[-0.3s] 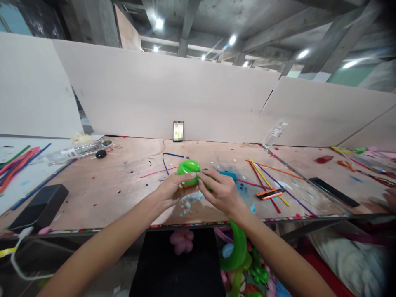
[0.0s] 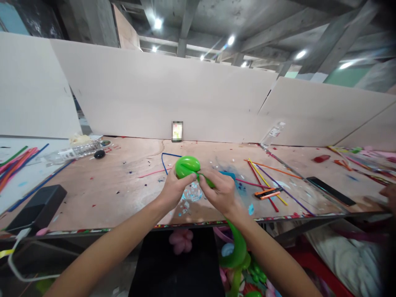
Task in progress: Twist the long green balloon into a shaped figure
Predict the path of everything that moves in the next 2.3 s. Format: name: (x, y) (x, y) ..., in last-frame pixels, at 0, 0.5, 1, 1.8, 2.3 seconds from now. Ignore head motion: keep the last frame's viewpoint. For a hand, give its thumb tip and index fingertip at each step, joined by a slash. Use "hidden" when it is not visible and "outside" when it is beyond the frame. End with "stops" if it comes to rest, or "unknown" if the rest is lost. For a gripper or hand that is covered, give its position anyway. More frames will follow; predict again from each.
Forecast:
long green balloon: (233, 228) (219, 217) (221, 222) (233, 238) (225, 231)
left hand: (198, 174)/(193, 166) (196, 172)/(190, 165) (192, 179)/(194, 161) (194, 185)/(196, 179) (190, 197)/(198, 184)
right hand: (201, 178)/(195, 175) (202, 169)/(198, 171) (202, 173)/(199, 174) (201, 187)/(197, 187) (200, 189)/(203, 195)

